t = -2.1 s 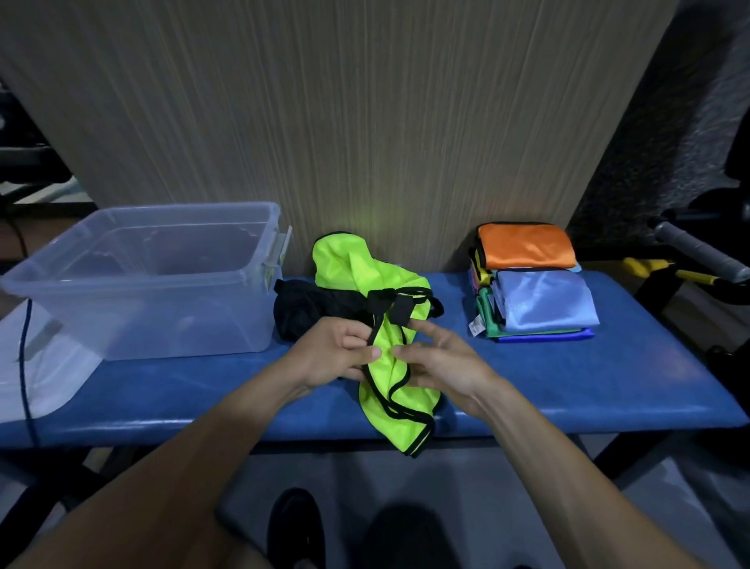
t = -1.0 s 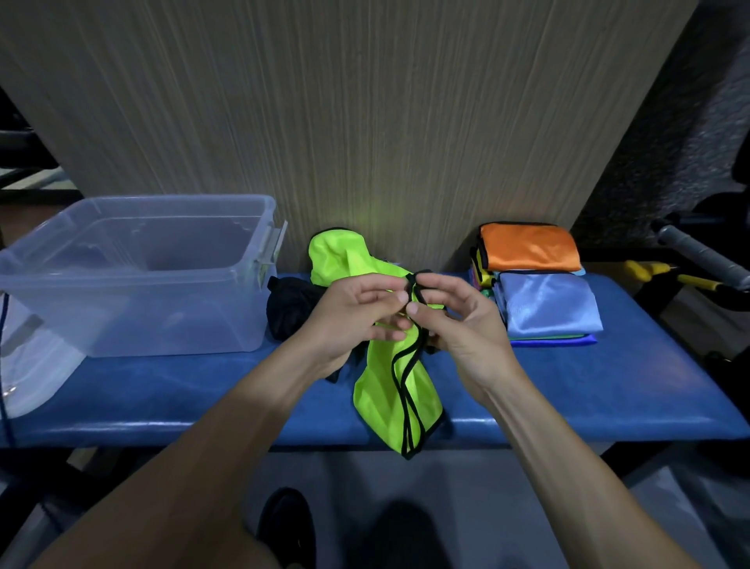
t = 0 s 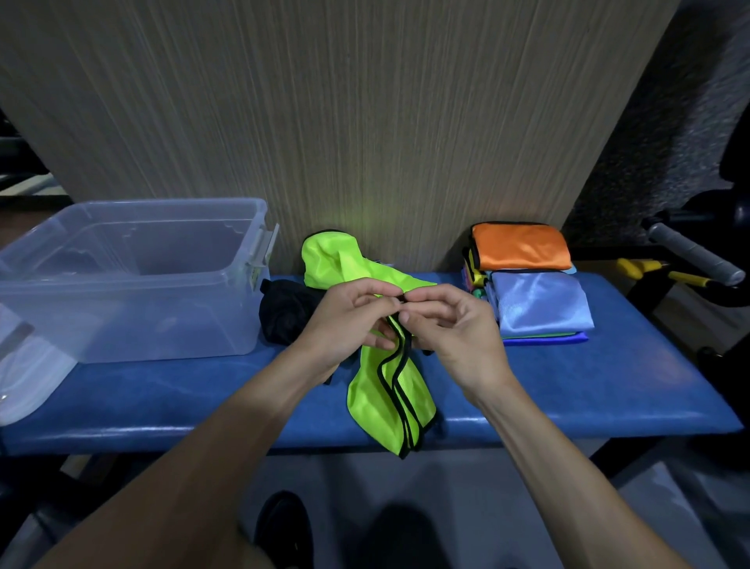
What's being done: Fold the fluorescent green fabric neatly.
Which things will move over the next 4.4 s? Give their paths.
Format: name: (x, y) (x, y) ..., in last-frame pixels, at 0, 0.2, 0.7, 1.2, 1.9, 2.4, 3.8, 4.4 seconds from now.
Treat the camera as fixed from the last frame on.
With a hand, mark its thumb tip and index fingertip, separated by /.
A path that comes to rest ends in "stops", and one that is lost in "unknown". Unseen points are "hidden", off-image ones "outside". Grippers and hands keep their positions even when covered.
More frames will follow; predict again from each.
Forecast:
fluorescent green vest with black trim: (383, 358) (383, 358) (382, 341) (338, 252) (346, 198) (272, 201) (288, 263) (290, 292)
left hand: (397, 303)/(403, 297) (393, 303)/(402, 296) (337, 255)/(348, 235) (342, 4)/outside outside unknown
right hand: (403, 316)/(409, 302) (406, 314)/(413, 303) (457, 320)/(449, 302) (383, 285)/(425, 251) (533, 142)/(537, 154) (321, 256)/(366, 212) (687, 15)/(650, 29) (604, 166)/(597, 131)

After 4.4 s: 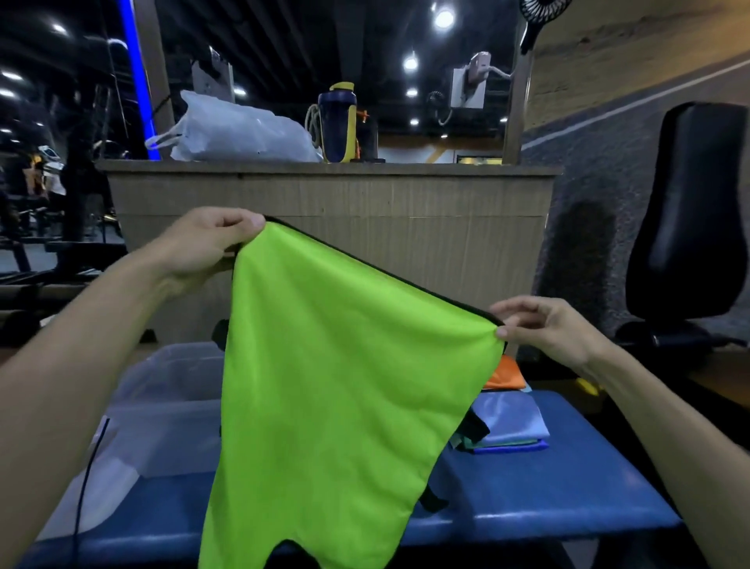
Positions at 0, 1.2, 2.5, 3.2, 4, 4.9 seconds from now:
fluorescent green vest with black trim: (346, 405) (426, 432) (406, 457) (366, 452) (386, 480) (431, 464)
left hand: (265, 223)/(273, 236) (406, 312)/(411, 308) (362, 338)/(365, 335) (339, 332)/(341, 330) (425, 336)/(430, 307) (420, 451)/(420, 431)
right hand: (498, 336)/(492, 319) (428, 312)/(397, 272) (476, 335)/(465, 325) (450, 349)/(472, 362) (424, 341)/(416, 307) (417, 285)/(418, 288)

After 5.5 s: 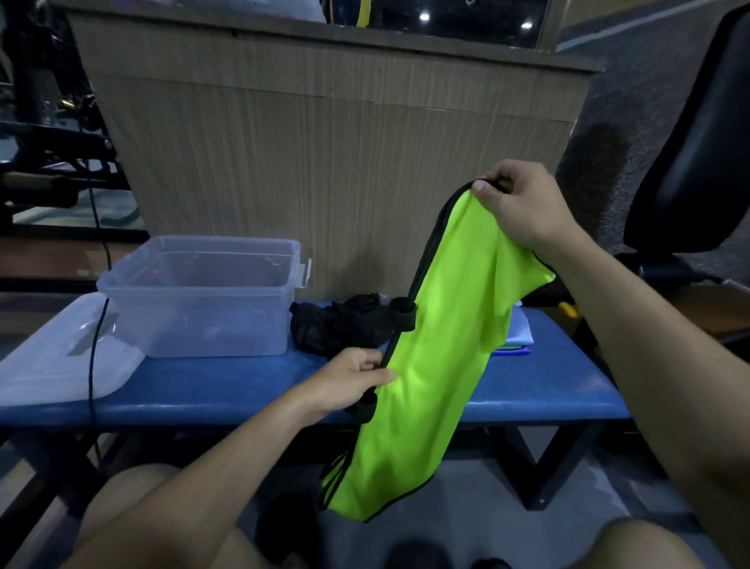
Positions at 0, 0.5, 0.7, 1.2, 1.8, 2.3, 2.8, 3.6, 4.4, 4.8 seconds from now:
fluorescent green vest with black trim: (436, 350) (377, 323) (428, 366) (456, 369) (566, 382) (494, 383) (510, 366) (517, 366) (484, 351) (441, 345)
left hand: (393, 378)/(397, 372) (359, 265)/(356, 265) (402, 323)/(406, 318) (408, 354)/(406, 344) (491, 282)/(480, 273) (478, 274)/(485, 249) (459, 253)/(476, 242) (480, 272)/(489, 253) (457, 249)/(467, 220) (480, 227)/(487, 207)
right hand: (474, 184)/(479, 191) (513, 229)/(515, 230) (545, 282)/(548, 284) (535, 282)/(538, 285) (505, 265)/(496, 255) (513, 254)/(506, 251) (509, 253)/(498, 248) (502, 265)/(495, 257) (505, 260)/(510, 236) (452, 253)/(464, 249)

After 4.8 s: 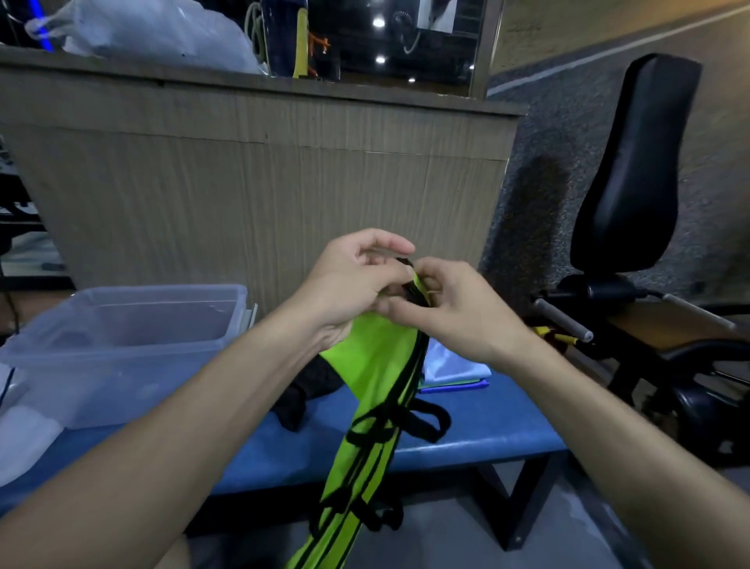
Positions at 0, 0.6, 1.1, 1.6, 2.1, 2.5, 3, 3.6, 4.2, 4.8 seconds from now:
fluorescent green vest with black trim: (373, 405) (416, 414) (356, 383) (488, 381) (374, 400) (363, 406) (362, 406) (366, 411) (368, 410) (357, 401)
left hand: (407, 276)/(411, 255) (405, 275)/(404, 274) (413, 223)/(401, 230) (446, 261)/(438, 273) (254, 348)/(253, 352) (254, 403)/(252, 372) (324, 389)/(318, 372) (352, 392)/(355, 382) (393, 394)/(398, 388) (484, 371)/(488, 351)
right hand: (376, 306)/(394, 298) (415, 274)/(415, 283) (415, 371)/(408, 365) (530, 352)/(524, 324) (351, 357)/(346, 344) (336, 371)/(331, 353) (469, 351)/(472, 348) (488, 358)/(500, 386) (490, 370)/(498, 374) (479, 377)/(480, 365)

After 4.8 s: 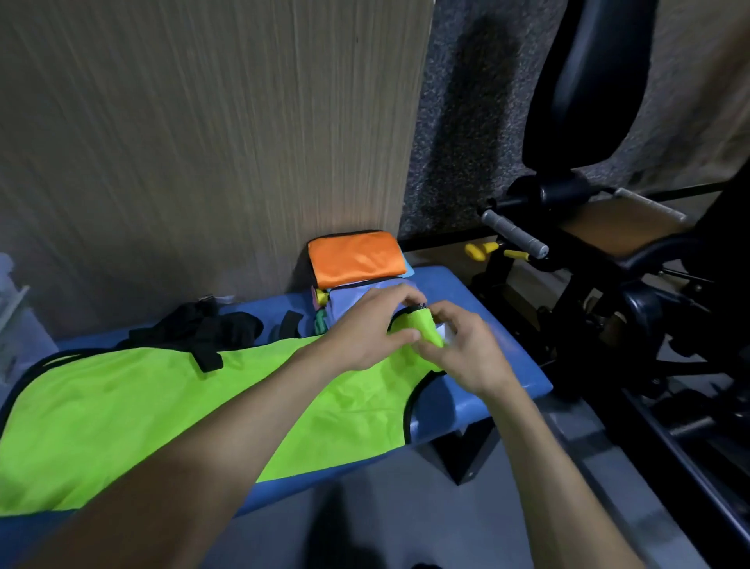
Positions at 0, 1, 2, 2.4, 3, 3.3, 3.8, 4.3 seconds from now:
fluorescent green vest with black trim: (229, 417) (253, 408) (268, 406) (271, 401) (255, 410) (251, 408) (249, 408) (264, 414)
left hand: (419, 334)/(424, 304) (403, 335)/(413, 329) (404, 322)/(430, 308) (417, 306)/(430, 287) (428, 292)/(441, 294) (438, 311)/(452, 304) (409, 311)/(427, 285) (345, 434)/(340, 375)
right hand: (412, 345)/(412, 327) (424, 329)/(422, 326) (454, 311)/(447, 320) (459, 320)/(450, 308) (448, 305)/(444, 329) (437, 314)/(453, 316) (448, 316)/(457, 331) (451, 312)/(452, 330)

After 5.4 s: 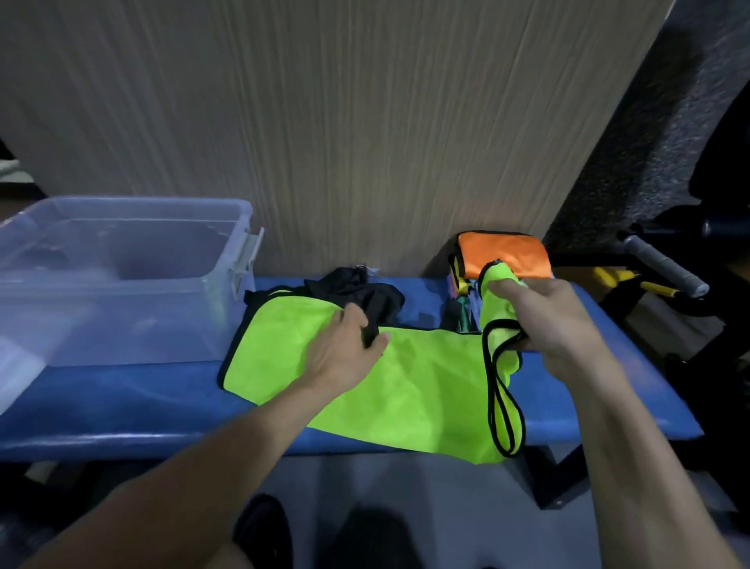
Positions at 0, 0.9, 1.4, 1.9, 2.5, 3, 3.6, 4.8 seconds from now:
fluorescent green vest with black trim: (393, 378) (348, 368) (345, 375) (358, 378) (352, 376) (348, 373) (339, 371) (333, 366)
left hand: (386, 333)/(363, 325) (270, 291)/(282, 304) (286, 317)/(278, 293) (270, 321)/(304, 307) (289, 293)/(278, 308) (261, 300)/(281, 285) (388, 383)/(376, 327) (371, 376)/(358, 321)
right hand: (492, 285)/(499, 305) (281, 303)/(284, 317) (355, 328)/(354, 314) (403, 325)/(418, 342) (396, 324)/(410, 329) (410, 323)/(405, 318) (424, 346)/(448, 352) (398, 304)/(399, 326)

